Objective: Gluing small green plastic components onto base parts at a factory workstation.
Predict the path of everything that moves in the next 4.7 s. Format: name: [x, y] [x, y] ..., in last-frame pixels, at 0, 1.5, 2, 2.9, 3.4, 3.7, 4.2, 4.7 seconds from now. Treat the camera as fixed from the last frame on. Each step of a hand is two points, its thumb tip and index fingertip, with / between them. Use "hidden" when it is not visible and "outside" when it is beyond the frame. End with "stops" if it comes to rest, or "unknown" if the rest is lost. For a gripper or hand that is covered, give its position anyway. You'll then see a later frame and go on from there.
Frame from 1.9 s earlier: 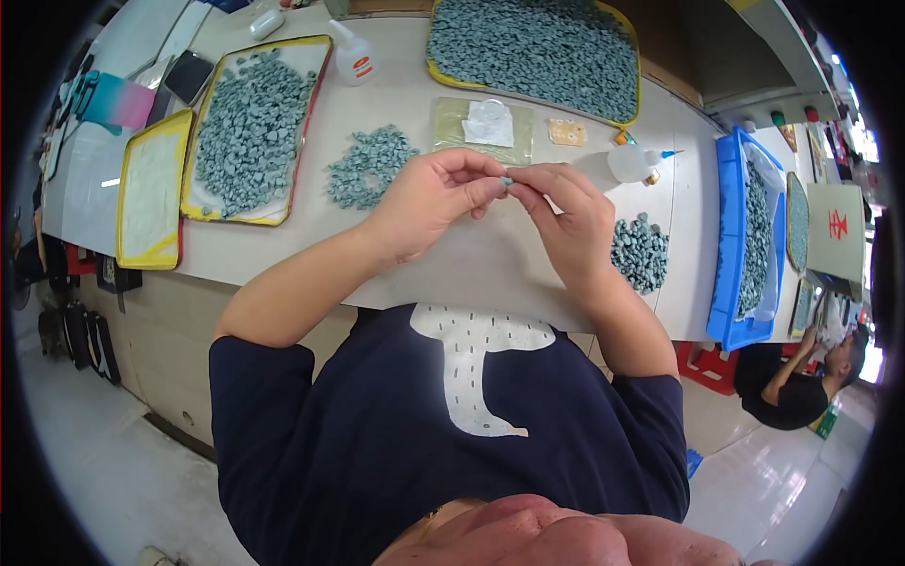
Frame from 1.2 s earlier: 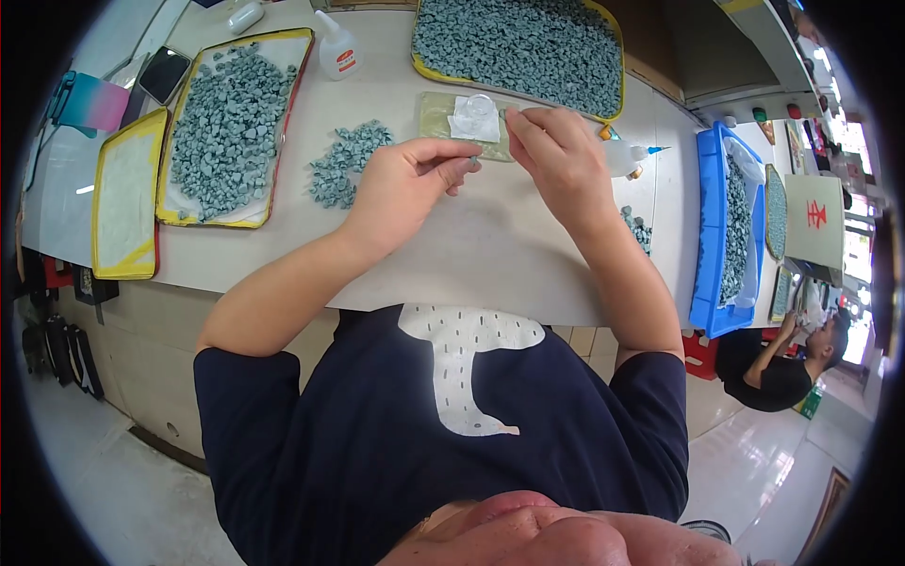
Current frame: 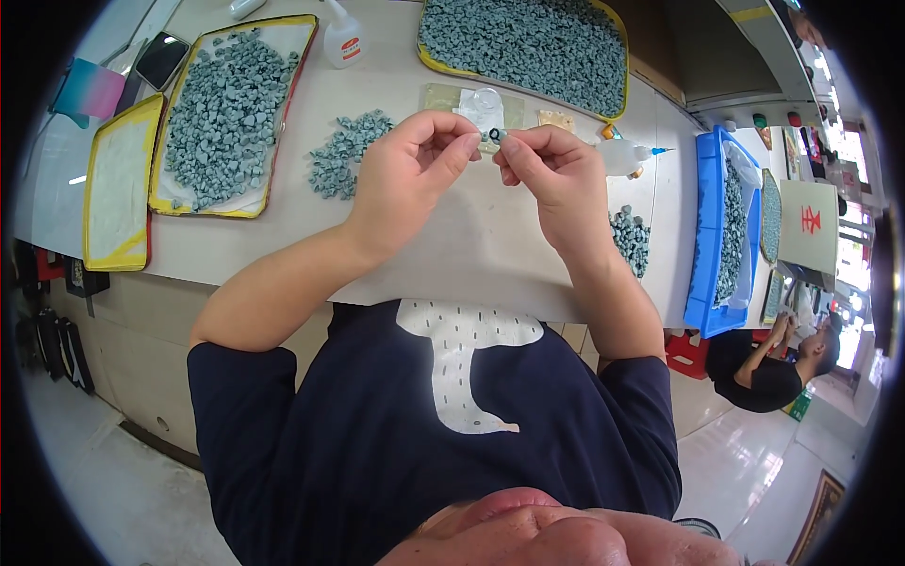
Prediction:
small green plastic cap: [477, 153] [490, 152] [499, 161] [452, 149] [425, 139] [434, 160] [447, 193] [459, 224]
small green plastic base: [495, 136] [496, 153] [503, 161] [456, 151] [430, 141] [438, 161] [449, 191] [459, 220]
left hand: [471, 141]/[472, 137] [518, 165]/[525, 153] [522, 170]/[530, 163] [462, 138]/[455, 152] [428, 130]/[415, 132] [364, 123]/[354, 127] [459, 195]/[448, 188] [419, 145]/[425, 130]
right hand: [504, 143]/[500, 144] [542, 174]/[553, 167] [543, 178]/[548, 172] [609, 228]/[610, 217] [611, 228]/[606, 218] [605, 222]/[596, 215] [582, 190]/[576, 183] [562, 181]/[567, 165]

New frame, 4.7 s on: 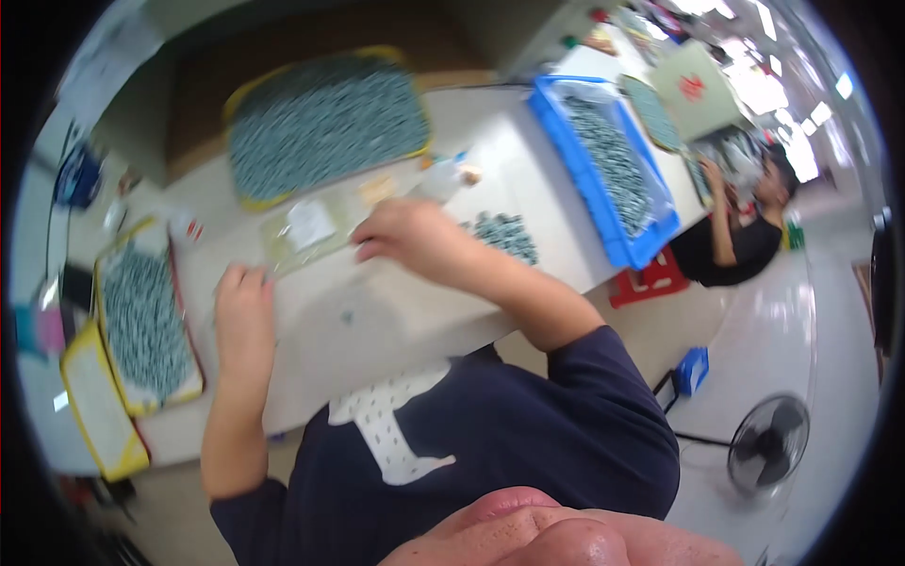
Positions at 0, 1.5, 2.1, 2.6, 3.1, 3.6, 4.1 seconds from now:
small green plastic cap: hidden [297, 255] [289, 254] [294, 258] [299, 264] [295, 274] [290, 279]
small green plastic base: hidden [304, 210] [309, 223] [302, 251] [309, 259] [304, 269] [294, 278]
left hand: [263, 288]/[260, 274] [274, 266]/[283, 273] [260, 269]/[272, 270] [262, 280]/[268, 276] [270, 283]/[266, 282] [264, 289]/[264, 292] [265, 293]/[263, 293]
right hand: [363, 254]/[362, 238] [308, 230]/[292, 220] [296, 242]/[297, 235] [287, 275]/[289, 271] [295, 279]/[294, 269] [294, 290]/[290, 277] [320, 255]/[312, 235]

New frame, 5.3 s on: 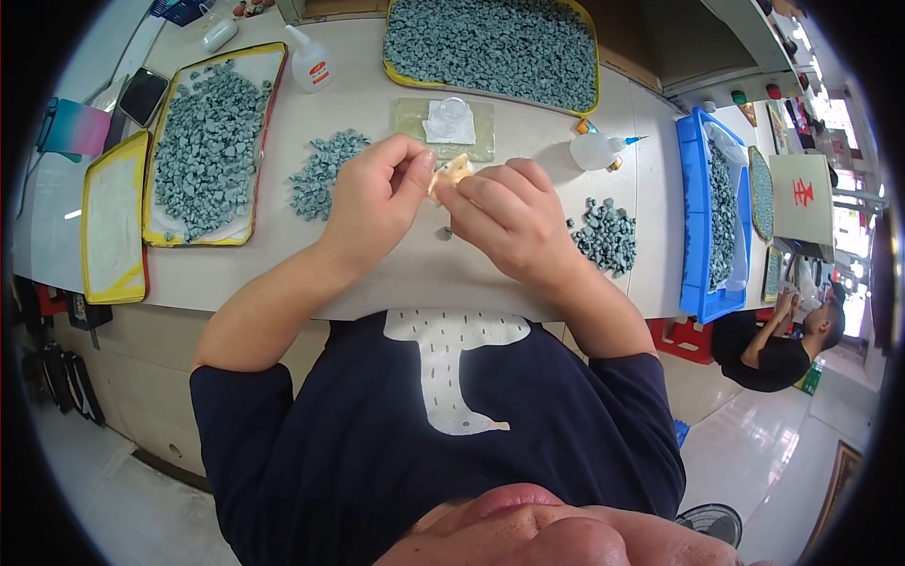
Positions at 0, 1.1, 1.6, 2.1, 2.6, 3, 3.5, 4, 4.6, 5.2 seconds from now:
small green plastic cap: hidden hidden hidden hidden hidden hidden [391, 160] [390, 154] [406, 144] [414, 144]
small green plastic base: hidden hidden hidden [483, 125] [477, 115] [488, 108] [432, 109] [424, 108] [417, 138] [424, 143]
small orange-stained wiping cloth: [451, 174] [486, 139] stops
left hand: [430, 160]/[423, 168] [355, 134]/[352, 129] [360, 148]/[363, 143] [350, 152]/[354, 149] [324, 152]/[332, 139] [383, 161]/[389, 146] [383, 152]/[389, 150] [374, 143]/[387, 140] [393, 148]/[396, 143] [405, 154]/[400, 144]
right hand: [473, 199]/[449, 188] [562, 224]/[557, 212] [500, 165]/[505, 151] [492, 130]/[488, 115] [485, 125]/[485, 110] [498, 128]/[498, 111] [446, 132]/[439, 112] [436, 130]/[426, 108] [424, 139]/[421, 141] [425, 154]/[428, 148]

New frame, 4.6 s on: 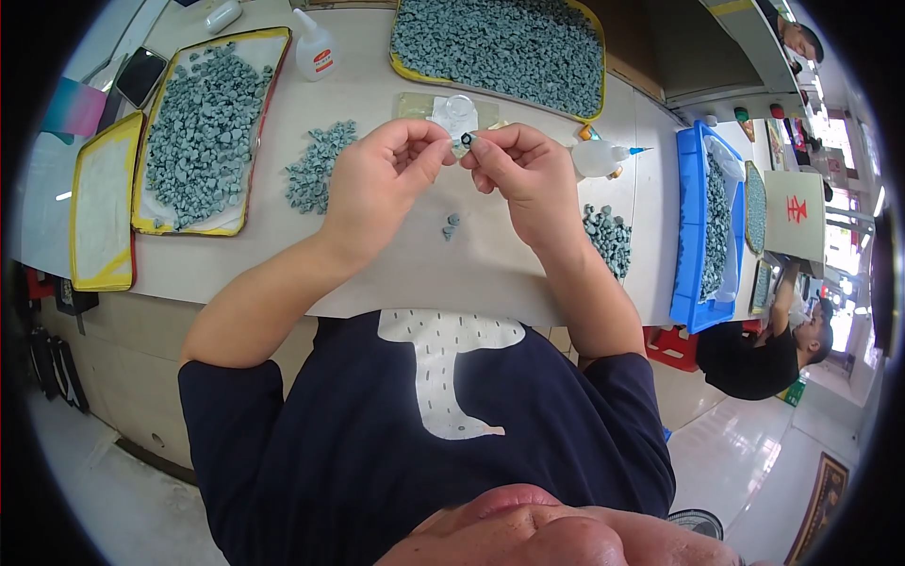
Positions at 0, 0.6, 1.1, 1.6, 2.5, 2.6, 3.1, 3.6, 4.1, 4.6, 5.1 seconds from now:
small green plastic cap: [455, 146] [466, 148] [479, 160] [492, 216] hidden hidden hidden hidden hidden hidden hidden
small green plastic base: [467, 140] [472, 146] [484, 161] [495, 218] hidden hidden hidden hidden hidden hidden hidden
small green plastic cap: hidden hidden hidden hidden hidden hidden hidden hidden [471, 182] [529, 195] [511, 184]
small green plastic base: hidden hidden hidden hidden hidden hidden hidden hidden [485, 179] [524, 192] [510, 183]
pile of green plastic bases: [608, 241] [608, 241] [608, 241] [608, 241] [573, 220] [566, 229] [592, 219] stops
left hand: [442, 149]/[443, 143] [455, 156]/[451, 145] [465, 169]/[464, 158] [487, 211]/[485, 203] [471, 179]/[470, 170] [436, 151]/[435, 140] [365, 147]/[370, 134] [369, 174]/[373, 168] [454, 202]/[455, 184] [523, 204]/[529, 180] [501, 187]/[507, 167]
right hand: [475, 142]/[469, 144] [473, 158]/[475, 152] [500, 165]/[497, 151] [619, 261]/[643, 208] [584, 247]/[597, 211] [592, 231]/[596, 206] [559, 197]/[552, 183] [530, 202]/[521, 192] [500, 188]/[494, 170] [546, 215]/[556, 190] [532, 201]/[540, 183]

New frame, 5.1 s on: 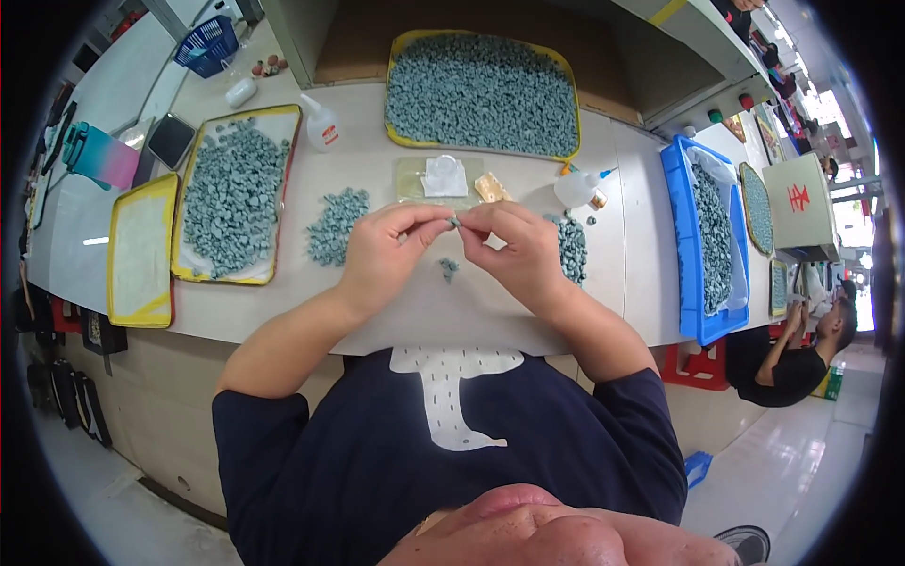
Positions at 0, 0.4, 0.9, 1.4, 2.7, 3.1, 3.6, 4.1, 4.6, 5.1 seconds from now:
small green plastic cap: [451, 222] [423, 210] [392, 198] [392, 198] [391, 202] [397, 207] [407, 251] stops
small green plastic base: [457, 222] [451, 181] [425, 172] [426, 170] [408, 199] [414, 205] [409, 251] stops
left hand: [441, 225]/[446, 211] [411, 211]/[412, 209] [383, 203]/[387, 201] [382, 204]/[386, 201] [377, 211]/[374, 205] [386, 215]/[379, 210] [395, 237]/[395, 233] [338, 207]/[342, 201] [342, 204]/[346, 193] [380, 198]/[389, 197]
right hand: [466, 231]/[466, 217] [459, 199]/[451, 184] [436, 190]/[424, 175] [429, 190]/[421, 174] [400, 210]/[403, 207] [406, 217]/[410, 212] [516, 213]/[513, 210] [497, 211]/[498, 207] [455, 203]/[463, 190] [435, 199]/[428, 181]

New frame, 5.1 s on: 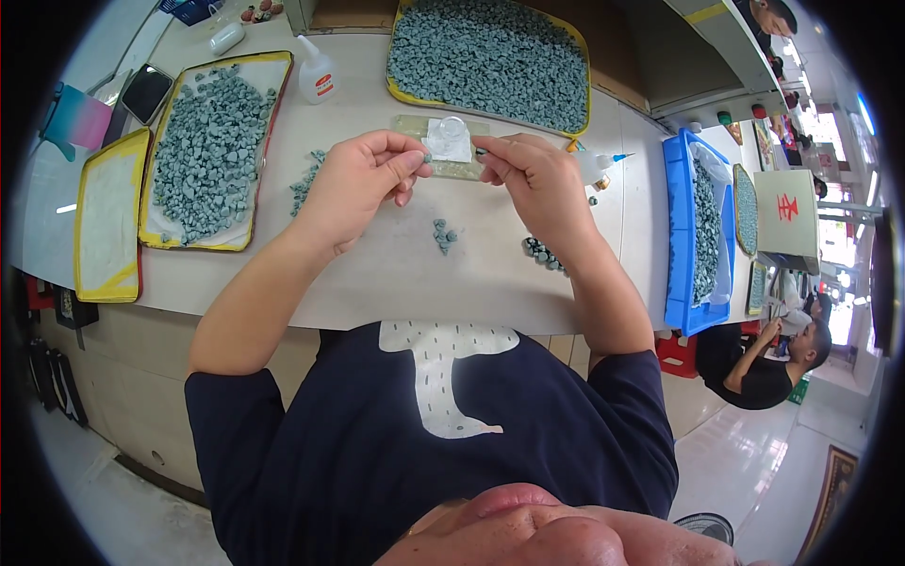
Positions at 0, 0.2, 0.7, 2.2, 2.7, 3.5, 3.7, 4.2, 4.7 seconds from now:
small green plastic cap: [426, 157] [430, 157] [423, 158] [444, 168] [463, 177] [483, 234] stops
small green plastic base: [479, 151] [473, 150] [460, 128] [450, 166] [468, 177] [490, 235] stops
left hand: [417, 156]/[426, 155] [418, 156]/[426, 153] [412, 161]/[418, 154] [427, 176]/[429, 160] [446, 198]/[465, 181] [443, 210]/[451, 198] [398, 154]/[400, 142] [365, 150]/[370, 136] [348, 159]/[362, 136]
right hand: [486, 164]/[479, 142] [485, 159]/[478, 141] [471, 147]/[464, 125] [453, 179]/[454, 167] [472, 192]/[473, 177] [549, 208]/[546, 200] [544, 217]/[542, 210] [513, 197]/[524, 190] [495, 202]/[512, 181]

